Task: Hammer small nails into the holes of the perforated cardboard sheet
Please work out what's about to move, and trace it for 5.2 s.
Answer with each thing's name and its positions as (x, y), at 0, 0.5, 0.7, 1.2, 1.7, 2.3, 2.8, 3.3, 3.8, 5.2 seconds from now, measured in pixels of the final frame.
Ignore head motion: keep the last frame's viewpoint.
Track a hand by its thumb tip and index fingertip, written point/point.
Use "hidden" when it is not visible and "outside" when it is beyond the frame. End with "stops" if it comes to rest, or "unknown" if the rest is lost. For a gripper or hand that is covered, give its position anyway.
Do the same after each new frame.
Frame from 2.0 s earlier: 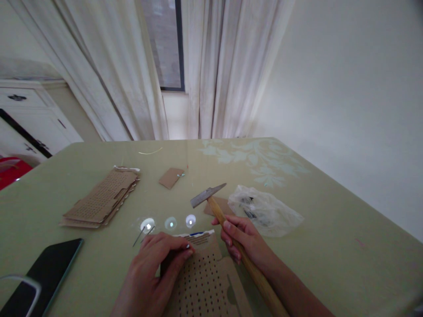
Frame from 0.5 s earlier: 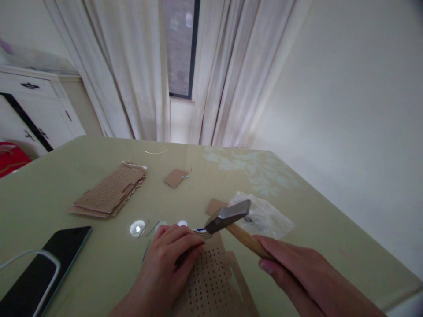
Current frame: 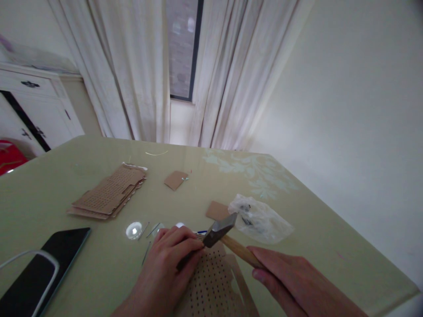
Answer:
wooden-handled hammer: (243, 252) (232, 261) (237, 254) (243, 224) (235, 228) (230, 233) (229, 232) (229, 233) (259, 231) (248, 236)
perforated cardboard sheet: (213, 282) (213, 285) (213, 285) (208, 277) (206, 267) (213, 271) (213, 271) (211, 272) (215, 282) (214, 285)
small steel nail: hidden hidden hidden (162, 271) (160, 226) (203, 238) (205, 239) (204, 240) (210, 241) (209, 245)
left hand: (201, 248)/(206, 252) (201, 264)/(203, 241) (201, 263)/(202, 237) (160, 246)/(158, 250) (159, 241)/(157, 249) (203, 243)/(202, 246) (203, 240)/(203, 243) (201, 243)/(203, 244) (206, 242)/(211, 247) (207, 246)/(212, 250)
right hand: (257, 270)/(246, 273) (245, 281)/(237, 284) (243, 273)/(233, 274) (233, 206)/(225, 207) (223, 223)/(220, 219) (215, 247)/(215, 226) (214, 246)/(215, 228) (214, 242)/(213, 227) (262, 238)/(259, 244) (237, 243)/(245, 250)

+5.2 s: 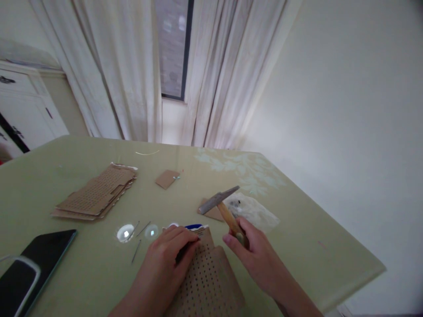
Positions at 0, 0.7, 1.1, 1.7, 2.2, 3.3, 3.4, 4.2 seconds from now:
wooden-handled hammer: (235, 229) (223, 235) (227, 226) (245, 232) (239, 238) (234, 222) (228, 222) (219, 228)
perforated cardboard sheet: (202, 276) (204, 275) (204, 272) (205, 275) (205, 274) (198, 268) (198, 268) (194, 260)
small steel nail: (198, 240) (200, 236) (200, 236) (200, 237) (200, 239) (193, 247) (193, 247) hidden
left hand: (196, 241)/(201, 245) (195, 238)/(201, 242) (196, 238)/(201, 243) (196, 237)/(202, 244) (195, 238)/(201, 245) (158, 222)/(154, 228) (142, 235)/(133, 246) unknown
right hand: (225, 236)/(233, 242) (210, 243)/(215, 236) (225, 226)/(228, 244) (246, 244)/(244, 250) (241, 247)/(242, 257) (224, 213)/(228, 227) (213, 217)/(219, 222) (207, 241)/(213, 234)

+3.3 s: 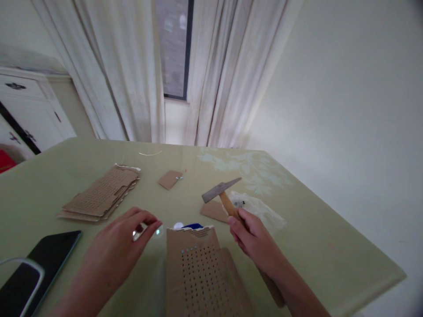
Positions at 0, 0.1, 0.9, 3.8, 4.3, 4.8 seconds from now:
wooden-handled hammer: (238, 224) (232, 223) (223, 230) (218, 234) (247, 233) (248, 242)
perforated cardboard sheet: (202, 273) (202, 273) (197, 263) (203, 268) (205, 283) (202, 287)
small steel nail: (139, 253) (139, 253) hidden (202, 237) (203, 241) (200, 242)
left hand: (160, 224)/(157, 230) (145, 236)/(136, 248) unknown
right hand: (227, 215)/(232, 229) (216, 219)/(223, 223) (210, 243)/(216, 236) (212, 230)/(210, 237) (250, 241)/(251, 251) (248, 255)/(246, 258)

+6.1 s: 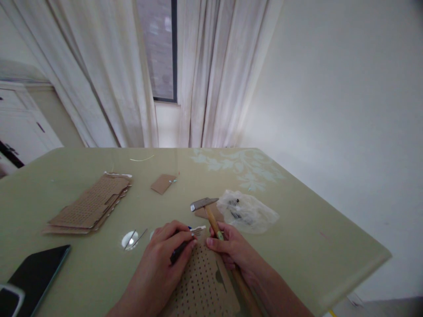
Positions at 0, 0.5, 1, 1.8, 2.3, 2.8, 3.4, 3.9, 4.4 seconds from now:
wooden-handled hammer: (221, 238) (228, 222) (234, 241) (232, 246) (234, 245) (226, 253) (226, 228) (223, 226) (221, 227)
perforated cardboard sheet: (200, 276) (201, 276) (199, 282) (202, 285) (202, 284) (202, 284) (195, 275) (188, 263) hidden
left hand: (192, 241)/(197, 240) (192, 242)/(198, 245) (192, 242)/(198, 248) (195, 245)/(200, 252) (194, 245)/(200, 254) (198, 251)/(196, 234) (173, 232)/(167, 209) (172, 237)/(177, 228) unknown
right hand: (205, 241)/(214, 236) (224, 221)/(228, 237) (239, 253)/(239, 254) (238, 252)/(239, 258) (237, 258)/(237, 263) (232, 263)/(231, 265) (216, 217)/(215, 229) (211, 218)/(214, 226) (215, 222)/(218, 232)

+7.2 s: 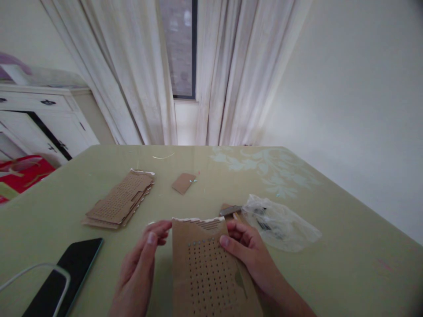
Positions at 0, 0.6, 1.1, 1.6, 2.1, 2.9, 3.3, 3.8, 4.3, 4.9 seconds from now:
perforated cardboard sheet: (208, 269) (207, 273) (203, 258) (202, 258) (204, 270) (201, 282) (207, 288) stops
small steel nail: hidden hidden hidden (167, 231) (165, 228) (161, 227) (208, 237) (209, 238) stops
left hand: (158, 231)/(168, 228) (161, 237)/(161, 240) (160, 237)/(164, 241) (157, 236)/(165, 240) (164, 230)/(163, 230) (161, 229)/(157, 225) (209, 243)/(208, 246) (207, 240)/(208, 244) (207, 242)/(208, 244) (205, 243)/(208, 246)
right hand: (220, 237)/(218, 232) (214, 240)/(218, 234) (216, 236)/(214, 233) (217, 238)/(213, 233) (215, 236)/(217, 233) (210, 244)/(217, 238) stops

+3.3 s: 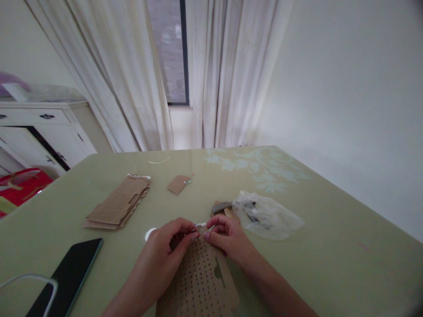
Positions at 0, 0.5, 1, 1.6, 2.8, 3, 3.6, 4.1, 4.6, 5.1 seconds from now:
wooden-handled hammer: (228, 214) (228, 214) (228, 214) (228, 214) (248, 228) (243, 227) (244, 215) (237, 232) (240, 233) (241, 233)
perforated cardboard sheet: (197, 273) (198, 272) (198, 273) (199, 273) (200, 278) (201, 280) stops
small steel nail: (198, 229) (199, 230) (199, 230) (199, 233) stops
left hand: (198, 233)/(198, 237) (197, 231)/(198, 235) (197, 233)/(198, 235) (196, 235)/(199, 238) (198, 235)/(203, 240) (199, 235)/(204, 239) (198, 235)/(203, 241) (199, 239)/(202, 246) (199, 237)/(204, 240) (207, 247)/(206, 238)
right hand: (199, 234)/(207, 230) (199, 235)/(208, 230) (200, 235)/(207, 230) (201, 235)/(208, 229) (236, 222)/(233, 217) (236, 232)/(231, 225) (244, 230)/(228, 212) (241, 241)/(226, 224) (242, 244)/(228, 224) (244, 246)/(229, 224)

